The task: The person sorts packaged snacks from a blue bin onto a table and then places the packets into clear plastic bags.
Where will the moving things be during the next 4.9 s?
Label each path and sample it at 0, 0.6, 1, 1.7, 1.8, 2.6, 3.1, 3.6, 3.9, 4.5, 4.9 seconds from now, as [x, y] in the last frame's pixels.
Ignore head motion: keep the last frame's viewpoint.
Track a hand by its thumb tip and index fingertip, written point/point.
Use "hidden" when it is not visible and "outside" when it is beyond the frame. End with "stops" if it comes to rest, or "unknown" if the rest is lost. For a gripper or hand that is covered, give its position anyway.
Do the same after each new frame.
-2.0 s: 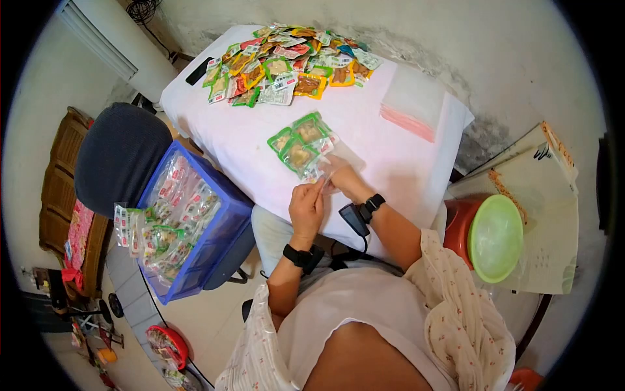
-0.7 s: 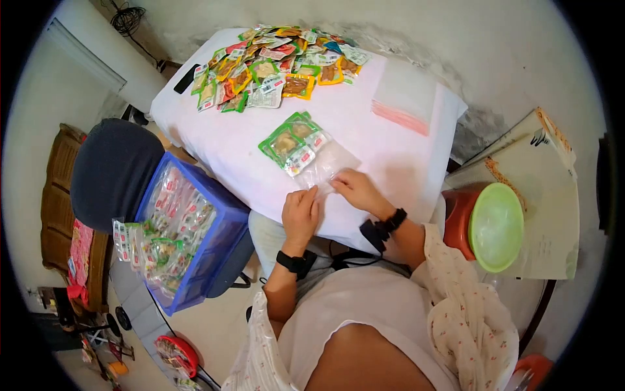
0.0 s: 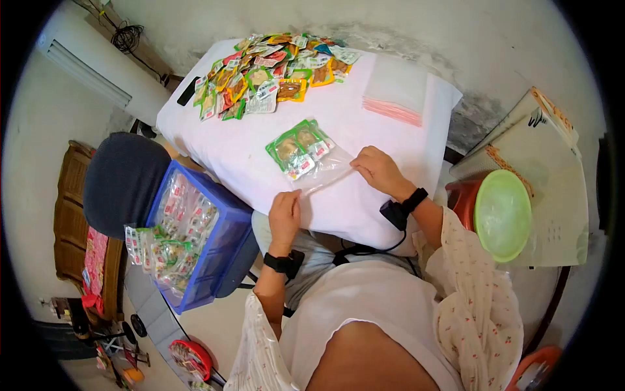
clear zip bag of green snack packets: [310, 158] [336, 176] [329, 144] [345, 172] [344, 172] [338, 170] [331, 168] stops
left hand: [297, 199]/[298, 190] [270, 146]/[270, 142] [288, 159]/[290, 154] [325, 191]/[326, 185] [329, 194]/[330, 189] [334, 191]/[336, 186] [330, 191]/[330, 185] [327, 191]/[326, 188] stops
right hand: [356, 166]/[356, 165] [369, 111]/[367, 114] [385, 130]/[384, 130] [394, 157]/[392, 158] [394, 158]/[392, 159] [346, 198]/[348, 190] [341, 190]/[341, 187] [340, 189]/[340, 183] [336, 192]/[336, 188] stops

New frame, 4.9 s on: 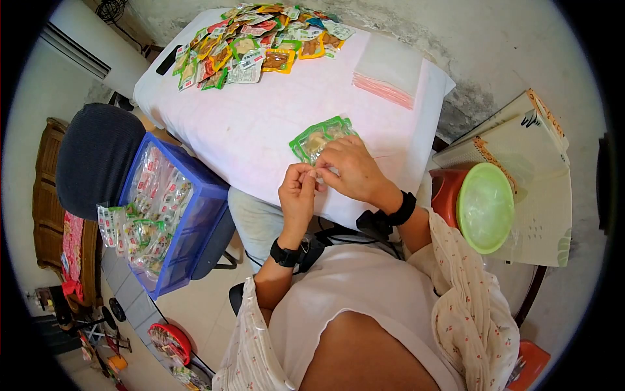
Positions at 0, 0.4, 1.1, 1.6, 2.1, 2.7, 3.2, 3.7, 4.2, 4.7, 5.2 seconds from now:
clear zip bag of green snack packets: [316, 142] [317, 142] [323, 148] [330, 153] [331, 152] [335, 151] [336, 138] [335, 144] [336, 153] [333, 157] [330, 155]
left hand: [313, 169]/[313, 167] [312, 168]/[311, 164] [305, 167]/[305, 164] [287, 165]/[287, 162] [288, 165]/[288, 162] [315, 160]/[309, 144] [353, 156]/[349, 152] [355, 166]/[352, 162] [341, 192]/[340, 188] [306, 192]/[306, 187] [300, 175]/[303, 160]
right hand: [321, 170]/[326, 167] [324, 169]/[327, 166] [341, 163]/[344, 161] [371, 150]/[369, 149] [371, 148]/[369, 148] [370, 148]/[369, 149] [368, 153]/[368, 151] [367, 165]/[367, 163] [371, 187]/[372, 185] [372, 179]/[369, 177] [358, 150]/[355, 152]

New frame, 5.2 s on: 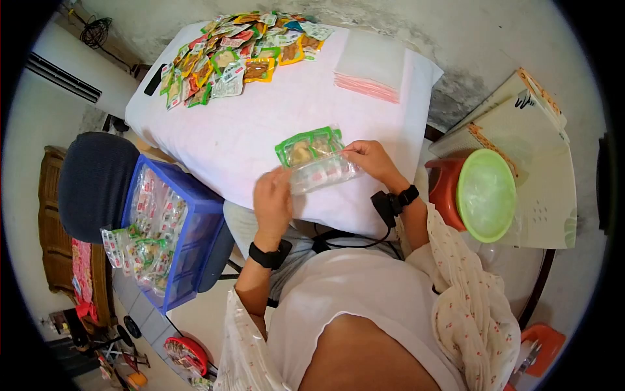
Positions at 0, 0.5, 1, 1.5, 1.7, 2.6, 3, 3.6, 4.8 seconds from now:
clear zip bag of green snack packets: [315, 160] [314, 155] [296, 155] [220, 174] [164, 160] [144, 276] [142, 267] [142, 262] [151, 250]
left hand: [287, 184]/[288, 169] [308, 184]/[312, 166] [276, 167]/[281, 154] [135, 233]/[114, 228] [138, 246]/[124, 239] [164, 275]/[149, 264] [159, 272]/[134, 266] [158, 259]/[133, 254] [270, 130]/[266, 121]
right hand: [344, 153]/[342, 154] [337, 167]/[334, 139] [309, 156]/[289, 138] [210, 152]/[213, 151] [156, 147]/[162, 142] [147, 262]/[146, 264] [141, 260]/[139, 257] [262, 168]/[257, 157] [268, 72]/[277, 68]

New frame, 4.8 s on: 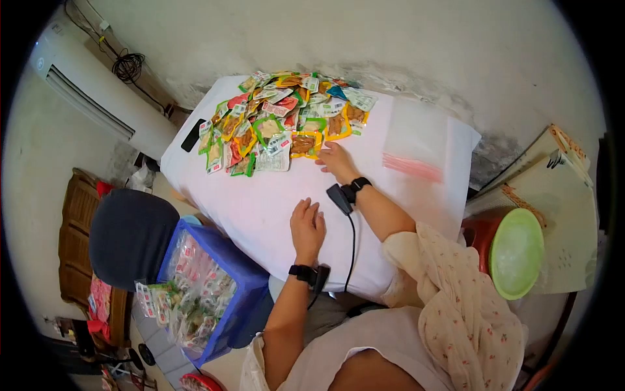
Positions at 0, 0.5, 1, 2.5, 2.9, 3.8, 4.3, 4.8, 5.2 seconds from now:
yellow packet of dark brown snack: [305, 145] [313, 151] [337, 195] stops
yellow snack packet with white label: [336, 125] [336, 125] [336, 125] [323, 205] [329, 219] [327, 215] [313, 194] stops
yellow packet of light brown snack: [356, 116] [356, 116] [355, 116] [345, 157] [344, 161] [351, 161] [334, 158] stops
yellow packet of round brown snack: [244, 140] [244, 140] [244, 140] [244, 140] [244, 139] [319, 181] [310, 168] stops
clear zip bag with red seal: hidden hidden hidden hidden hidden hidden [424, 142] [425, 141] [390, 164]
left hand: [319, 213]/[316, 203] [319, 212]/[312, 199] [327, 215]/[314, 194] [320, 211]/[310, 195] [317, 209]/[310, 197] [345, 223]/[326, 192] [335, 206]/[321, 182] [351, 229]/[348, 218] [393, 202]/[389, 195]
right hand: [317, 150]/[324, 143] [325, 147]/[331, 151] [345, 133]/[348, 128] [350, 173]/[349, 168] [261, 154]/[254, 147] [347, 185]/[347, 158] [403, 168]/[405, 157] [428, 155]/[429, 156] [401, 196]/[400, 195]

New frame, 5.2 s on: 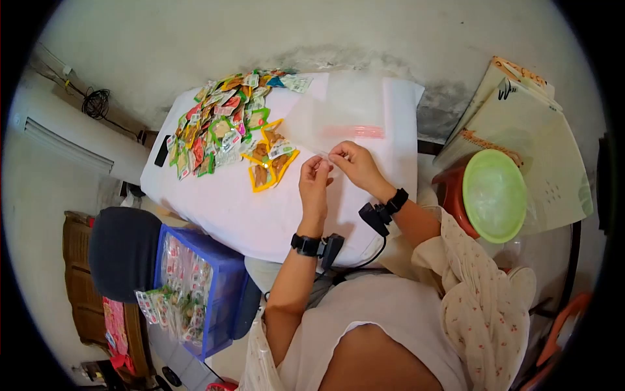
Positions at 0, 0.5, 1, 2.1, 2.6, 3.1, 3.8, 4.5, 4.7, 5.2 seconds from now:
yellow packet of light brown snack: [277, 140] [277, 140] [277, 140] [277, 140] [277, 140] [277, 140] [280, 134] [251, 184] [266, 210] [326, 220]
clear zip bag with red seal: [311, 127] [307, 162] [310, 176] [280, 140] [324, 141] [333, 161] [332, 162] [322, 170] [313, 179] [316, 181]
left hand: [323, 161]/[322, 156] [288, 174]/[291, 174] [310, 207]/[313, 197] [327, 172]/[307, 140] [340, 168]/[330, 140] [303, 181]/[301, 167] [295, 148]/[289, 137] [236, 199]/[236, 194] [254, 232]/[250, 225] [308, 241]/[317, 231]
right hand: [332, 154]/[332, 154] [328, 169]/[330, 168] [339, 200]/[336, 183] [338, 170]/[335, 161] [360, 164]/[351, 148] [366, 172]/[360, 157] [362, 175]/[358, 167] [349, 177]/[344, 170] [341, 183]/[336, 176] [342, 188]/[337, 181]

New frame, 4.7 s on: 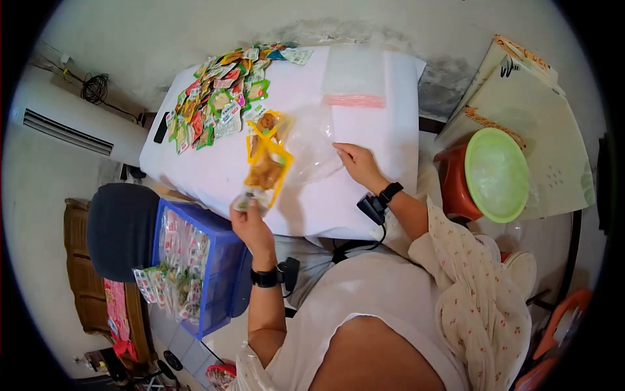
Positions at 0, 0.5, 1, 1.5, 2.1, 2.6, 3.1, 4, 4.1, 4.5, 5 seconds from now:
yellow packet of light brown snack: [264, 176] [326, 185] [322, 188] [340, 181] [335, 162] [335, 163] [329, 149] [329, 140] [329, 137] [332, 125] [330, 129]
clear zip bag with red seal: [312, 145] [316, 146] [318, 143] [330, 152] [325, 154] [326, 156] [324, 159] [330, 152] [333, 151] [332, 146] [330, 153]
left hand: [252, 197]/[247, 190] [307, 206]/[315, 195] [320, 204]/[326, 196] [342, 214]/[342, 199] [322, 200]/[319, 194] [330, 204]/[329, 201] [333, 205]/[332, 203] [336, 200]/[335, 199] [338, 198]/[337, 197] [331, 191]/[331, 191] [324, 190]/[322, 185]
right hand: [341, 150]/[336, 143] [342, 154]/[337, 148] [341, 159]/[334, 151] [364, 174]/[362, 161] [352, 190]/[354, 187] [354, 190]/[355, 183] [349, 170]/[347, 160] [334, 182]/[338, 158] [331, 178]/[338, 152] [324, 163]/[337, 136] [334, 171]/[340, 145]

